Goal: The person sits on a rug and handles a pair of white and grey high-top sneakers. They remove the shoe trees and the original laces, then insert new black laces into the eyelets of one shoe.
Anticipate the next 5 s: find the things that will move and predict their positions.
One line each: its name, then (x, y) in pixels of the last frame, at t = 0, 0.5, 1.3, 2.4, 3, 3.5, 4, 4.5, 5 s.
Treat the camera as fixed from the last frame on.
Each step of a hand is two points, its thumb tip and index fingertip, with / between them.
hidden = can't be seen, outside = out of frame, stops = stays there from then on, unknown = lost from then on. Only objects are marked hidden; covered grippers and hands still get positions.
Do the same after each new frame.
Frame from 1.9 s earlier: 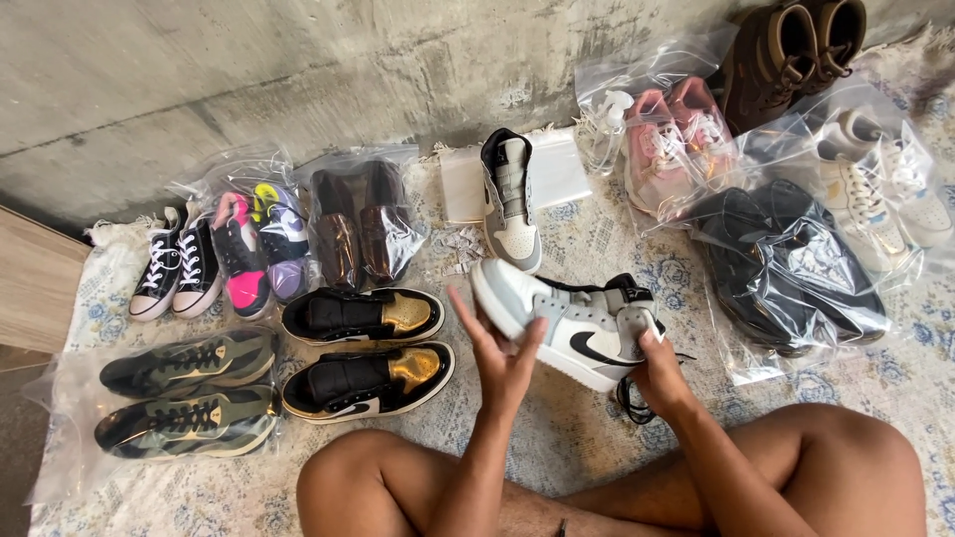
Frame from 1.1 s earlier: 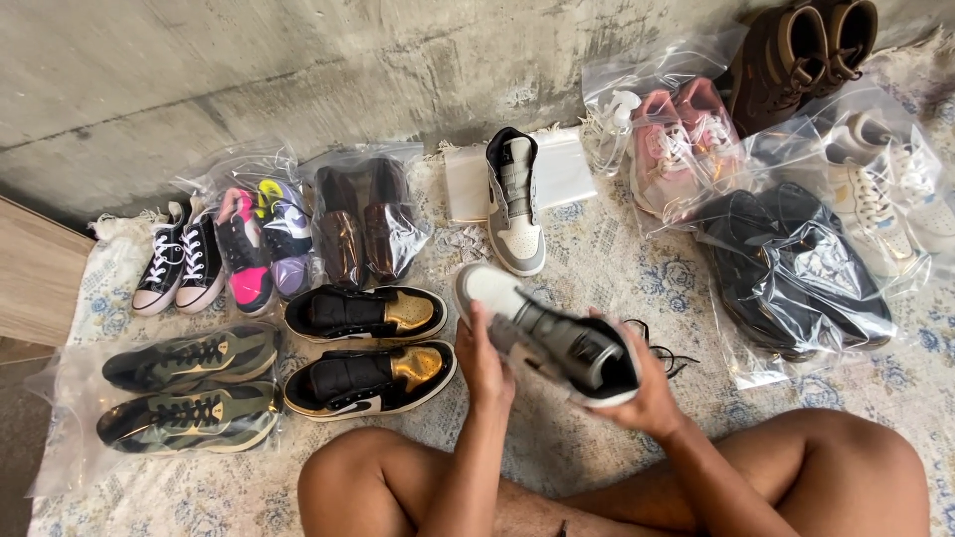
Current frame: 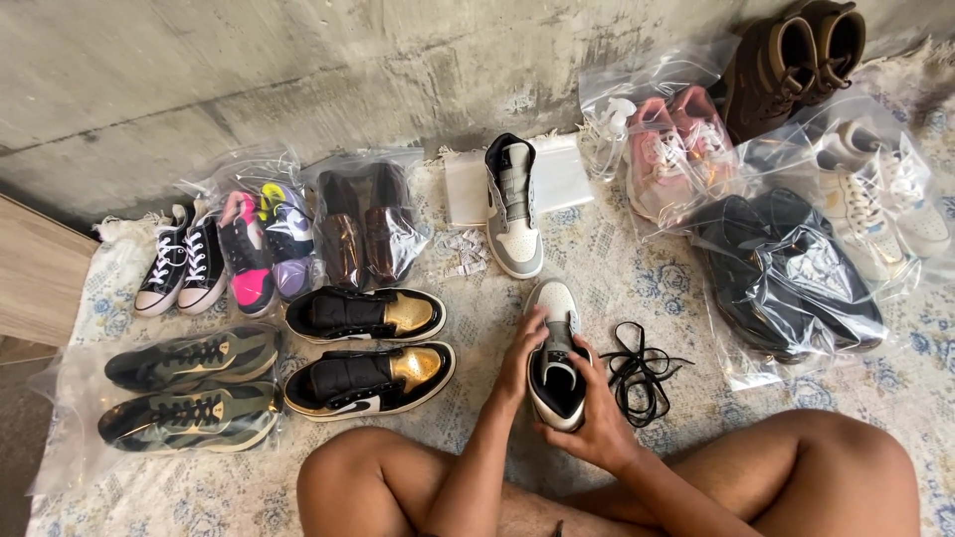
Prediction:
white and grey high-top sneaker: (555, 352) (564, 355) (557, 392) (549, 332) (542, 349) (543, 339) (559, 334) (563, 322) (567, 324)
black shoelace: (642, 371) (642, 371) (642, 371) (642, 371) (642, 371) (642, 371) (642, 371) (642, 371) (622, 382)
left hand: (545, 335)/(550, 309) (568, 422)/(550, 351) (525, 409)/(549, 345) (492, 301)/(478, 310) (474, 308)/(493, 285) (545, 326)/(512, 266) (580, 373)/(533, 300) (565, 349)/(539, 303) (550, 337)/(527, 307)
right hand: (535, 428)/(567, 352) (612, 357)/(573, 340) (584, 424)/(589, 317) (622, 317)/(619, 312) (566, 426)/(583, 344) (549, 418)/(594, 345) (547, 429)/(589, 345) (556, 426)/(588, 329) (615, 354)/(613, 352)

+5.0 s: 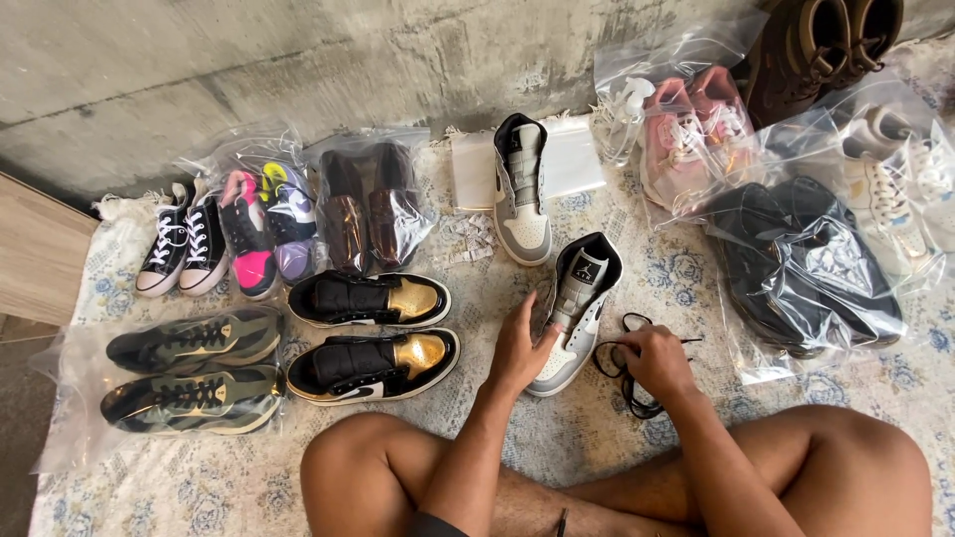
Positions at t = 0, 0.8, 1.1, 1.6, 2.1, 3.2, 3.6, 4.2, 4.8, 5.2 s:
black shoelace: (633, 373) (608, 348) (584, 330) (572, 334) (568, 345) (591, 344) (591, 338) (573, 359) (569, 354) (575, 350)
left hand: (557, 325)/(534, 294) (519, 338)/(526, 353) (451, 310)/(454, 327) (594, 376)/(587, 361) (566, 371)/(571, 377) (492, 381)/(491, 382) (446, 422)/(444, 421) (576, 382)/(570, 368) (557, 369)/(555, 370) (555, 359)/(559, 369)
right hand: (621, 344)/(619, 342) (613, 333)/(609, 347) (648, 320)/(654, 345) (578, 353)/(586, 381) (587, 367)/(590, 379) (630, 338)/(626, 337) (653, 321)/(648, 322) (580, 378)/(570, 378) (576, 373)/(572, 373) (578, 371)/(576, 364)

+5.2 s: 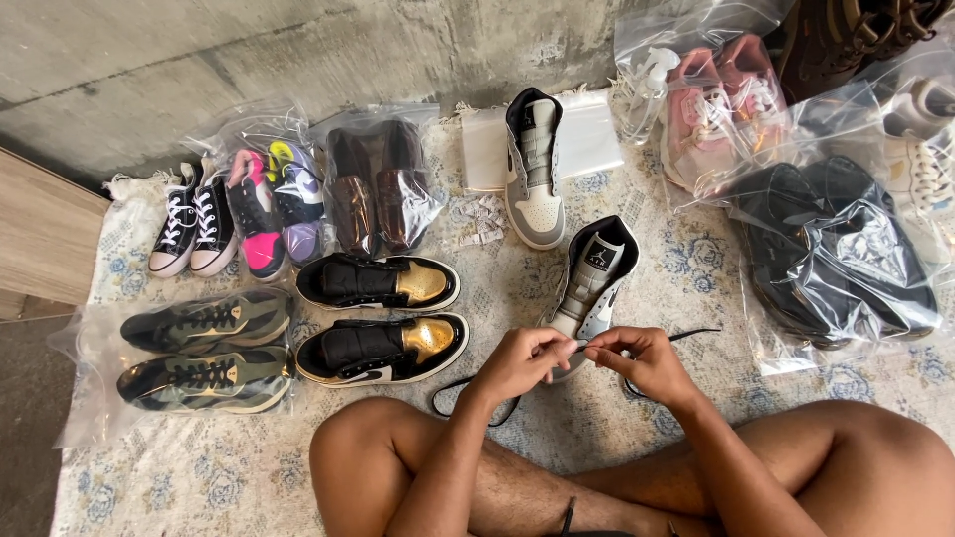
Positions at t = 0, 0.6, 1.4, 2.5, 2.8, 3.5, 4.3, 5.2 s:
left hand: (567, 345)/(571, 355) (534, 336)/(534, 344) (570, 353)/(571, 352) (561, 332)/(559, 332) (564, 335)/(563, 334) (572, 335)/(575, 331) (576, 334)/(575, 333) (581, 334)/(582, 330)
right hand: (591, 357)/(590, 350) (604, 344)/(604, 336) (584, 363)/(582, 355) (586, 320)/(600, 335) (600, 326)/(605, 337) (606, 330)/(605, 336) (605, 329)/(605, 336) (598, 342)/(598, 342)

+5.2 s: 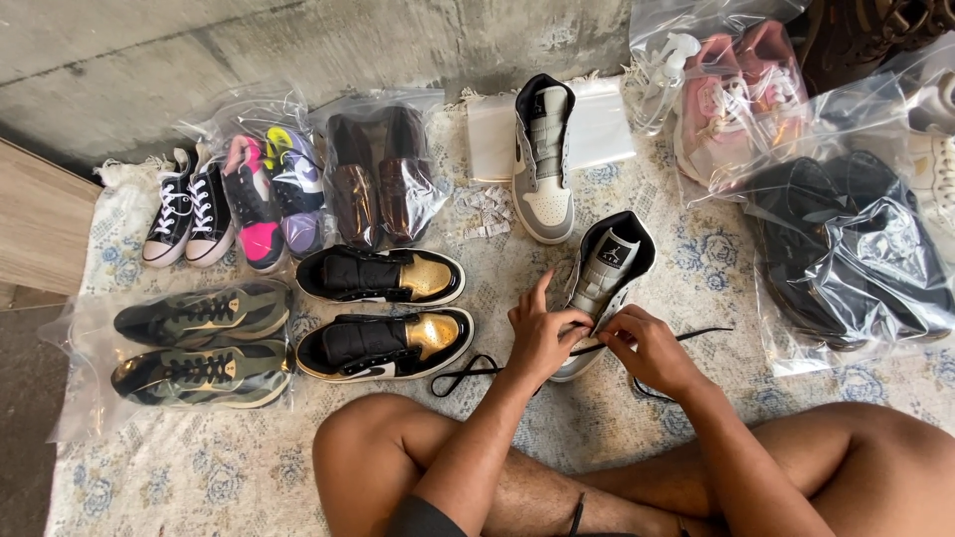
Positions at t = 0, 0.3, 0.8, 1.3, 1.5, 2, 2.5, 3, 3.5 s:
black shoelace: (591, 346) (608, 341) (633, 346) (598, 340) (593, 344) (576, 342) (520, 333) (574, 396) (573, 395)
left hand: (588, 329)/(589, 325) (587, 327)/(588, 323) (583, 332)/(585, 324) (579, 324)/(571, 324) (579, 329)/(567, 321) (558, 313)/(547, 329) (339, 331)/(363, 350) (579, 325)/(571, 325) (591, 328)/(587, 321)
right hand: (605, 338)/(605, 337) (635, 346)/(635, 348) (708, 355)/(711, 356) (604, 340)/(609, 322) (601, 338)/(608, 335) (606, 339)/(612, 337) stops

